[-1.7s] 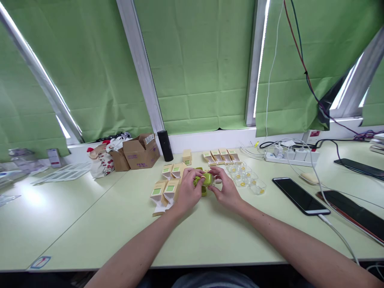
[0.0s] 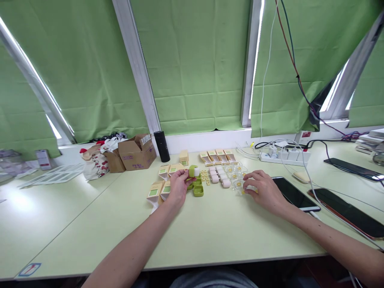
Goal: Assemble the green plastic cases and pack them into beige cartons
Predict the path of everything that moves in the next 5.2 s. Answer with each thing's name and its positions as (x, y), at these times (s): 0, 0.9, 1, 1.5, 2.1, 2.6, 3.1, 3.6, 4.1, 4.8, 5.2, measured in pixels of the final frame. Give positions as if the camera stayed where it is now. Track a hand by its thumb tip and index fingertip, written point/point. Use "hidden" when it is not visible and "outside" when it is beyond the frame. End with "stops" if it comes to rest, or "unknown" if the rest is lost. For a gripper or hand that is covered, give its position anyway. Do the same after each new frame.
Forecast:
green plastic case: (192, 171) (192, 172) (192, 172) (193, 172) (194, 174) (200, 170) (203, 172) (204, 172) (203, 174) stops
white rounded insert: (197, 172) (197, 172) (197, 172) (197, 172) (199, 174) (207, 169) (210, 172) (211, 172) (209, 174) (206, 177) (205, 176)
left hand: (191, 171)/(188, 173) (191, 172)/(188, 173) (191, 172)/(188, 173) (191, 172)/(189, 172) (195, 174)/(194, 175) (192, 167)/(192, 178) (194, 169)/(192, 177) (195, 170)/(193, 174) (199, 173)/(196, 171) (203, 177)/(203, 171) (202, 176)/(203, 171)
right hand: (247, 188)/(245, 190) (258, 187)/(252, 177) (257, 188)/(251, 177) (248, 182)/(243, 171) (206, 176)/(196, 171) (205, 174)/(206, 167) (209, 172)/(208, 172) (208, 174)/(210, 171) (204, 177)/(210, 171) (205, 182)/(206, 170) (206, 179)/(202, 171)

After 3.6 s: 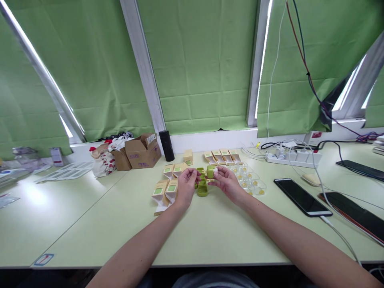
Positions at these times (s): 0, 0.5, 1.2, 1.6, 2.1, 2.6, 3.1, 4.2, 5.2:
green plastic case: (209, 172) (207, 173) (209, 175) (206, 175) stops
white rounded insert: (215, 172) (213, 173) (211, 176) stops
left hand: (200, 169)/(198, 174) (204, 173)/(201, 170) (208, 177)/(208, 170) (207, 176)/(207, 170) (206, 177)/(209, 171) (206, 178)/(209, 172) (206, 182)/(208, 167) (207, 177)/(208, 170) (204, 177)/(211, 174)
right hand: (213, 173)/(215, 170) (208, 177)/(215, 171) (210, 182)/(211, 170) (211, 179)/(207, 170) (211, 180)/(204, 172) (211, 180)/(203, 172) (217, 180)/(204, 177) (211, 180)/(205, 172) (212, 181)/(205, 175)

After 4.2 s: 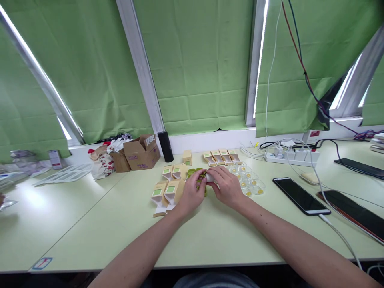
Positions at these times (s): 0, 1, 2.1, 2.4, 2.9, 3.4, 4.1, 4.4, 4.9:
white rounded insert: (209, 178) (207, 176) (211, 174) (217, 167) (220, 164) (219, 164) (222, 164) (218, 178) (218, 185)
left hand: (206, 178)/(207, 171) (203, 177)/(209, 174) (211, 180)/(209, 171) (209, 179)/(206, 170) (202, 174)/(196, 164) stops
right hand: (210, 180)/(204, 173) (211, 181)/(204, 176) (210, 176)/(209, 174) (216, 166)/(215, 166) (223, 162)/(217, 164) (219, 164)/(219, 161) (219, 170)/(219, 159) (224, 181)/(216, 177) (226, 186)/(220, 184)

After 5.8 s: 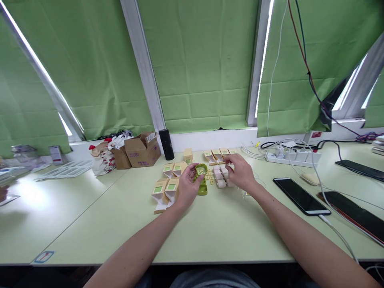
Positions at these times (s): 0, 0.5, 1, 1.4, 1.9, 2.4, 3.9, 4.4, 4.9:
green plastic case: (201, 170) (205, 172) (208, 177) (209, 173) (211, 174) (211, 174) (210, 177) (210, 177) (208, 174)
left hand: (206, 175)/(199, 165) (210, 177)/(202, 168) (213, 181)/(206, 174) (212, 177)/(204, 173) (209, 176)/(204, 174) (207, 176)/(204, 174) (205, 178)/(206, 177) (205, 178)/(207, 177) (207, 178)/(205, 171)
right hand: (228, 168)/(223, 164) (209, 181)/(210, 168) (212, 181)/(212, 170) (211, 180)/(211, 168) (211, 181)/(212, 170) (210, 180)/(212, 170) (210, 183)/(207, 172) (210, 183)/(206, 172) (210, 177)/(206, 165)

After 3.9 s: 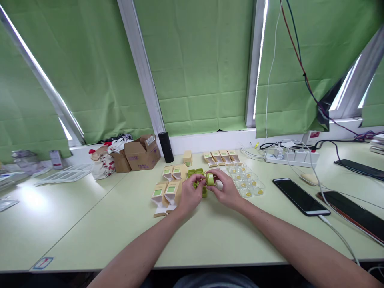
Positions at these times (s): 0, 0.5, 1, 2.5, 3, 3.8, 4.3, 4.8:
right hand: (209, 185)/(206, 175) (209, 185)/(205, 174) (209, 179)/(205, 167) (215, 178)/(209, 181) (215, 178)/(211, 182) stops

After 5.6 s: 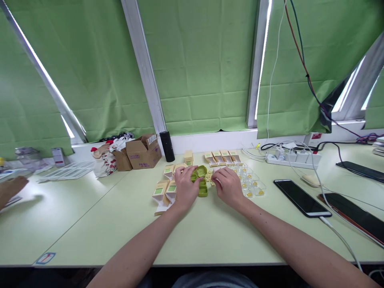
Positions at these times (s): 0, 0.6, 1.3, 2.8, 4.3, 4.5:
green plastic case: (200, 172) (201, 172) (199, 171) (196, 167) (193, 192) (193, 192)
small yellow plastic piece: (212, 179) (209, 184) stops
left hand: (199, 177)/(198, 167) (200, 177)/(199, 167) (200, 174)/(196, 166) (195, 167)/(195, 172) (189, 197)/(189, 202) (189, 197)/(189, 201)
right hand: (215, 178)/(212, 181) (211, 182)/(209, 184) (214, 190)/(209, 191) (210, 199)/(214, 201) (208, 196)/(213, 200) (208, 196)/(213, 199)

